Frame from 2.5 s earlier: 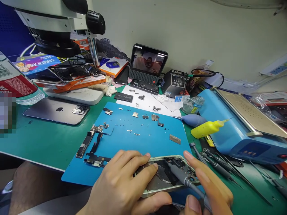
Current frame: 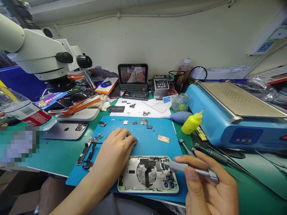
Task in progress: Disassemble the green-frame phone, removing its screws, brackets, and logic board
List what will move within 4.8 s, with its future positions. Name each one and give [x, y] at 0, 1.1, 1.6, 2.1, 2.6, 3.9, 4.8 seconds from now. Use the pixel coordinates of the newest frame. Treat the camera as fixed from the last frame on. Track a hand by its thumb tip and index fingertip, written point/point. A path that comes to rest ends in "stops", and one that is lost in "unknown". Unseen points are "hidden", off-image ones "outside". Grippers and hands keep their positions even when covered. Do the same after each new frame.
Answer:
opened green-frame phone: [148, 174] [138, 173] [137, 173] [136, 172] [137, 170] [137, 172] [148, 177]
grey precision screwdriver: [188, 169] [171, 172] [172, 172] [165, 172] [160, 172] [167, 171] [176, 161]
left hand: [132, 139]/[135, 142] [139, 187]/[135, 165] [139, 185]/[135, 165] [140, 185]/[135, 164] [139, 182]/[135, 163] [142, 189]/[136, 166] [151, 184]/[154, 164]
right hand: [188, 166]/[195, 153] [164, 166]/[165, 160] [164, 165]/[166, 160] [163, 169]/[159, 166] [162, 173]/[152, 169] [159, 168]/[164, 158] [173, 159]/[180, 143]

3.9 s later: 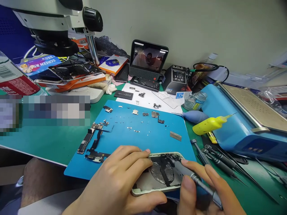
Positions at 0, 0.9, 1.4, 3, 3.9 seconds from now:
opened green-frame phone: [158, 173] [163, 176] [163, 175] [165, 178] [163, 174]
grey precision screwdriver: [194, 177] [199, 165] [198, 163] [213, 173] [201, 182]
left hand: [170, 196]/[154, 165] [165, 183]/[170, 164] [161, 178]/[170, 163] [152, 138]/[153, 140] [169, 188]/[155, 165]
right hand: [180, 171]/[192, 162] [195, 163]/[204, 147] [196, 159]/[203, 145] [220, 169]/[217, 153] [190, 172]/[196, 167]

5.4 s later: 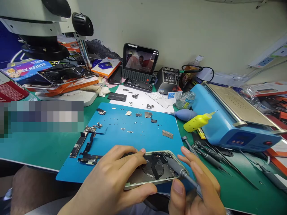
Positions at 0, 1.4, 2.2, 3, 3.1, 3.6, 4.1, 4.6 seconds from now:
grey precision screwdriver: [183, 173] [185, 175] [185, 174] [171, 146] [169, 145] [194, 154] [185, 159] [184, 161]
left hand: [157, 181]/[146, 162] [153, 180]/[155, 159] [149, 183]/[156, 157] [148, 188]/[150, 161] [146, 187]/[149, 162] [147, 177]/[150, 162] [160, 166]/[167, 164] [159, 170]/[175, 165]
right hand: [172, 172]/[188, 162] [184, 172]/[205, 170] [176, 167]/[198, 161] [172, 148]/[169, 145] [170, 147]/[167, 144] [199, 150]/[198, 137] [191, 158]/[194, 140] [190, 155]/[193, 139]

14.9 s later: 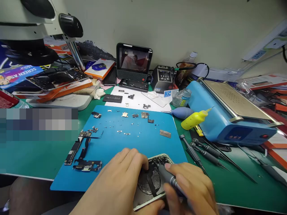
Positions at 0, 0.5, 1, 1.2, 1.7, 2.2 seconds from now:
opened green-frame phone: [150, 182] [149, 173] [148, 176] stops
grey precision screwdriver: [171, 180] [159, 149] [184, 157] [184, 160] [182, 163] [181, 164]
left hand: [149, 192]/[147, 177] [158, 192]/[148, 171] [149, 164]/[153, 155] [156, 166]/[155, 164] [153, 166]/[155, 166] [156, 170]/[156, 170]
right hand: [170, 179]/[167, 177] [162, 149]/[156, 147] [187, 154]/[194, 136] [186, 160]/[196, 141] [185, 162]/[195, 144] [182, 163]/[190, 143]

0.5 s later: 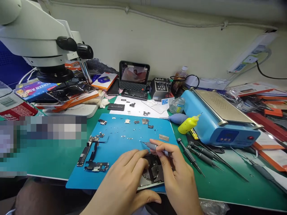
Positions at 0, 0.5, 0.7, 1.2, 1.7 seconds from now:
grey precision screwdriver: [157, 149] [178, 155] [178, 157] [177, 160] [176, 161]
left hand: [158, 190]/[149, 171] [150, 162]/[152, 154] [155, 162]/[155, 162] [152, 162]/[154, 163] [155, 164]/[155, 165]
right hand: [159, 149]/[154, 147] [180, 151]/[185, 137] [179, 157]/[187, 141] [178, 158]/[187, 144] [175, 159]/[183, 143]

